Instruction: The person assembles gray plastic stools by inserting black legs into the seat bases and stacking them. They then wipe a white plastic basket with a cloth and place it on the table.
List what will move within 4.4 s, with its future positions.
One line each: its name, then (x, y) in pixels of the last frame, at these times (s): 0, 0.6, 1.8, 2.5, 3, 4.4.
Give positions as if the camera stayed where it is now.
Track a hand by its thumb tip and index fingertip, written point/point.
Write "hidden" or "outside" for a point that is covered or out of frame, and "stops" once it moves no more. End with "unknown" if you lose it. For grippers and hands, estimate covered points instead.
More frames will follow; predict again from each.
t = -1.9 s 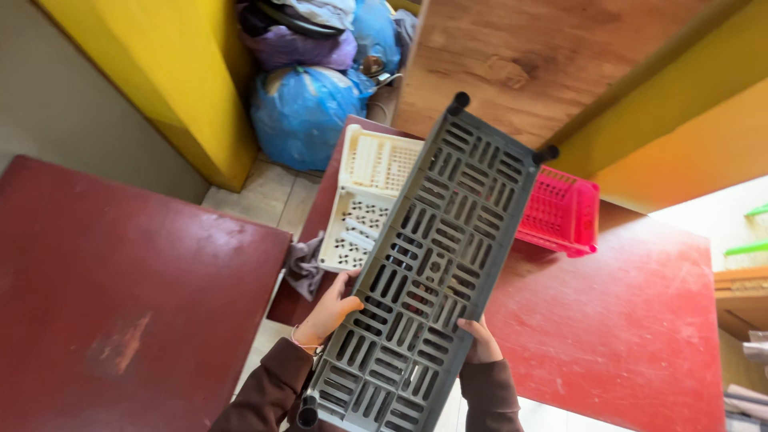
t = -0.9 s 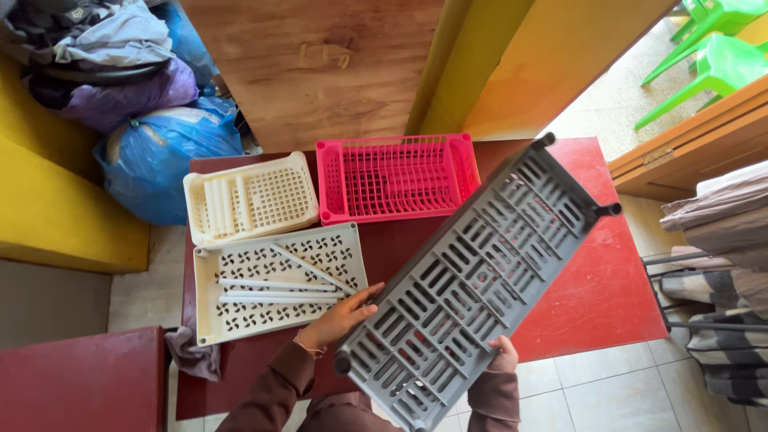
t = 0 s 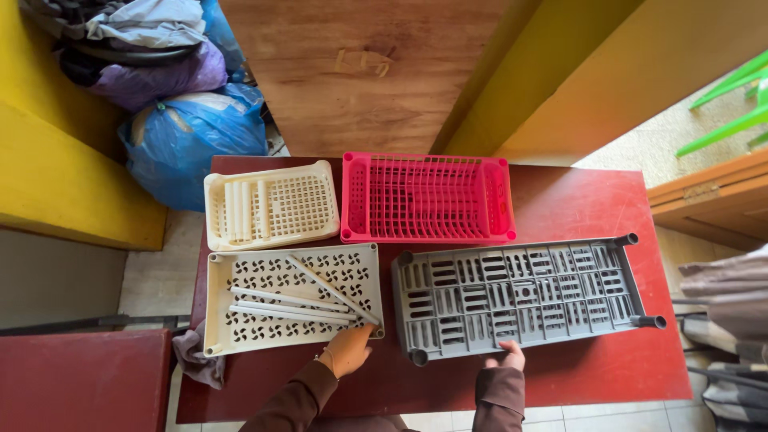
stack of gray slotted plastic shelves: (518, 295) (503, 290) (514, 288) stops
cream plastic basket with plain corners: (271, 206) (271, 206) (271, 206) (269, 208) (272, 202) (244, 278)
left hand: (370, 349)/(373, 330) (373, 353)/(371, 343) (253, 323)/(226, 303) (242, 259)/(225, 253) (249, 252)/(242, 247) (206, 313)/(209, 299)
right hand: (502, 342)/(494, 340) (475, 327)/(485, 331) (384, 318)/(387, 289) (341, 269)/(351, 242) (344, 262)/(350, 243) (359, 288)/(353, 260)

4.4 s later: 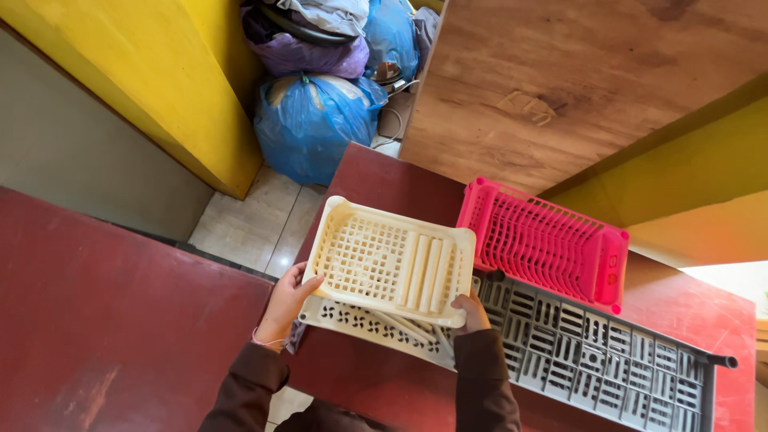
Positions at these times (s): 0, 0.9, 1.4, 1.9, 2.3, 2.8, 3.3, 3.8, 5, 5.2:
cream plastic basket with plain corners: (390, 260) (377, 297) (352, 298) (249, 359) outside outside outside outside outside outside
gray-purple cloth: (292, 337) (276, 311) (288, 356) outside outside outside outside outside outside outside
left hand: (318, 276)/(318, 264) (285, 331)/(279, 306) (275, 348)/(276, 340) (174, 419)/(185, 394) outside outside outside outside outside outside
right hand: (454, 304)/(450, 274) (446, 329)/(441, 297) (431, 321)/(422, 288) (365, 327)/(349, 294) (251, 356)/(245, 336) outside/(115, 407) (129, 430)/(114, 406) (125, 426)/(107, 399) outside outside/(54, 423)

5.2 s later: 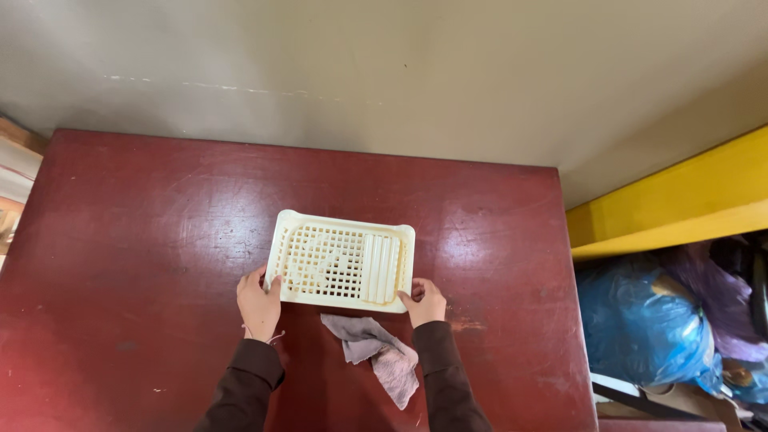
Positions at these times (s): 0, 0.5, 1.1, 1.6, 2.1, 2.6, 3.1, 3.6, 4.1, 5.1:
cream plastic basket with plain corners: (341, 262) (342, 264) (344, 265) (345, 262) (342, 263) (345, 265) (344, 267) (351, 260) (362, 254) (468, 268)
cream plastic basket with corner sockets: hidden hidden hidden hidden hidden hidden hidden hidden (350, 302) (343, 271)
left hand: (278, 278)/(267, 267) (275, 279)/(268, 270) (280, 260)/(266, 251) (283, 227)/(278, 227) (283, 254)/(270, 222) (282, 264)/(275, 247) (281, 285)/(271, 267) (284, 281)/(275, 272) (296, 277)/(291, 267) (382, 318)/(375, 288)
right hand: (400, 292)/(413, 282) (402, 290)/(413, 280) (405, 265)/(420, 252) (412, 247)/(421, 233) (409, 272)/(420, 240) (409, 274)/(415, 255) (407, 289)/(419, 270) (414, 282)/(426, 269) (424, 281)/(433, 263) (488, 299)/(499, 289)

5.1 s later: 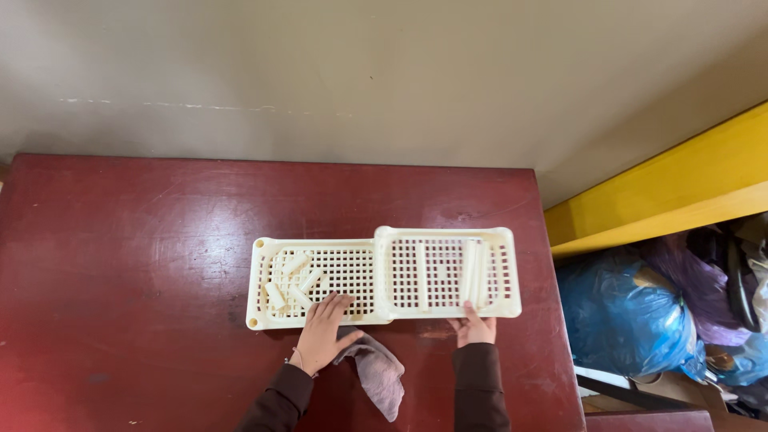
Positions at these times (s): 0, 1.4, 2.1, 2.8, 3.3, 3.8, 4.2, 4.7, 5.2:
bunch of short white plastic pegs: (293, 281) (293, 281) (293, 281) (293, 281) (293, 281) (293, 281) (293, 281) (283, 296) (288, 295)
left hand: (358, 330)/(350, 299) (321, 313)/(322, 300) (257, 302)/(247, 295) (253, 304)/(248, 296) (247, 293)/(237, 283) (252, 271)/(246, 263) (250, 285)/(243, 262) (240, 294)/(241, 259) (248, 311)/(243, 280)
right hand: (467, 304)/(478, 293) (434, 297)/(441, 290) (385, 304)/(400, 295) (390, 304)/(401, 294) (377, 312)/(395, 290) (388, 282)/(398, 270) (379, 300)/(393, 266) (382, 299)/(389, 261) (391, 294)/(399, 267)

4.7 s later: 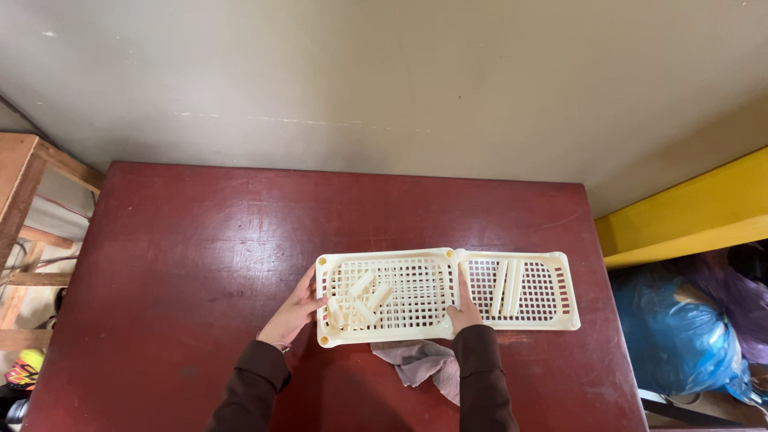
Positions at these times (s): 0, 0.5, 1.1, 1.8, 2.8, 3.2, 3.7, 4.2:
cream plastic basket with plain corners: (516, 289) (516, 289) (516, 289) (516, 289) (527, 281) (523, 295) (520, 308) (520, 308)
cream plastic basket with corner sockets: (388, 296) (393, 289) (391, 282) (347, 247) (354, 281) (363, 309) (334, 317) (340, 327)
cream plastic basket with corner sockets: hidden hidden (387, 331) (401, 286) (398, 226) (398, 226) (402, 230) (402, 235)
bunch of short white plastic pegs: (360, 301) (361, 300) (370, 302) (324, 267) (321, 282) (329, 304) (300, 309) (304, 311)
left hand: (324, 299)/(320, 265) (327, 315)/(320, 285) (326, 308)/(320, 278) (299, 303)/(286, 276) (289, 314)/(284, 280) (295, 320)/(300, 288) (265, 322)/(274, 291) (270, 331)/(279, 298)
right hand: (451, 306)/(456, 268) (455, 301)/(461, 274) (453, 295)/(472, 267) (404, 316)/(405, 312) (451, 295)/(455, 269) (461, 308)/(471, 301) (424, 283)/(411, 265) (421, 270)/(417, 265)

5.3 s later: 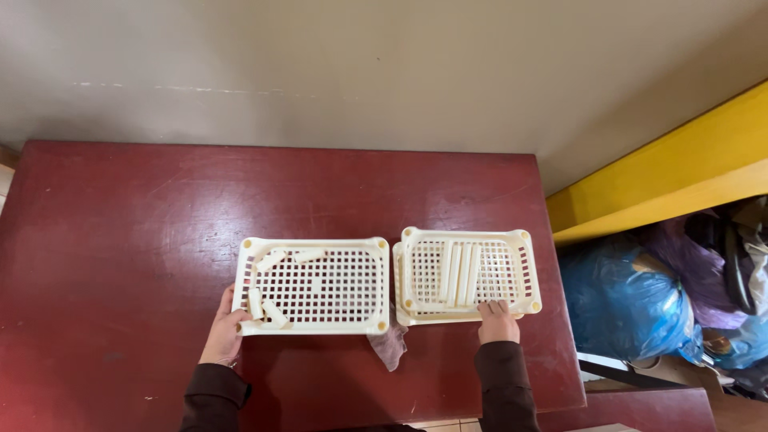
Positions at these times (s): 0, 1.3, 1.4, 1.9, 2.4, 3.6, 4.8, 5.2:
cream plastic basket with corner sockets: (313, 286) (300, 259) (297, 258) (299, 261) (305, 269) (343, 282) (336, 289) (336, 289)
cream plastic basket with corner sockets: (469, 271) (488, 258) (480, 260) (481, 243) stops
gray-purple cloth: (389, 346) (389, 346) (389, 346) (389, 346) (370, 329) (415, 350) stops
bunch of short white plastic pegs: (274, 286) (266, 272) (262, 269) (264, 269) (278, 279) (340, 283) (480, 262) (477, 256)
left hand: (248, 316)/(245, 283) (242, 302)/(234, 274) (238, 301)/(231, 272) (237, 300)/(232, 271) (244, 302)/(240, 274) (284, 312)/(282, 295) (341, 320)/(332, 298) (343, 323)/(335, 299)
right hand: (489, 320)/(480, 310) (388, 310)/(398, 281) (389, 313)/(398, 285) (411, 290)/(413, 269) (389, 336)/(385, 334) (323, 312)/(318, 279) (466, 273)/(480, 249) (482, 272)/(489, 245)

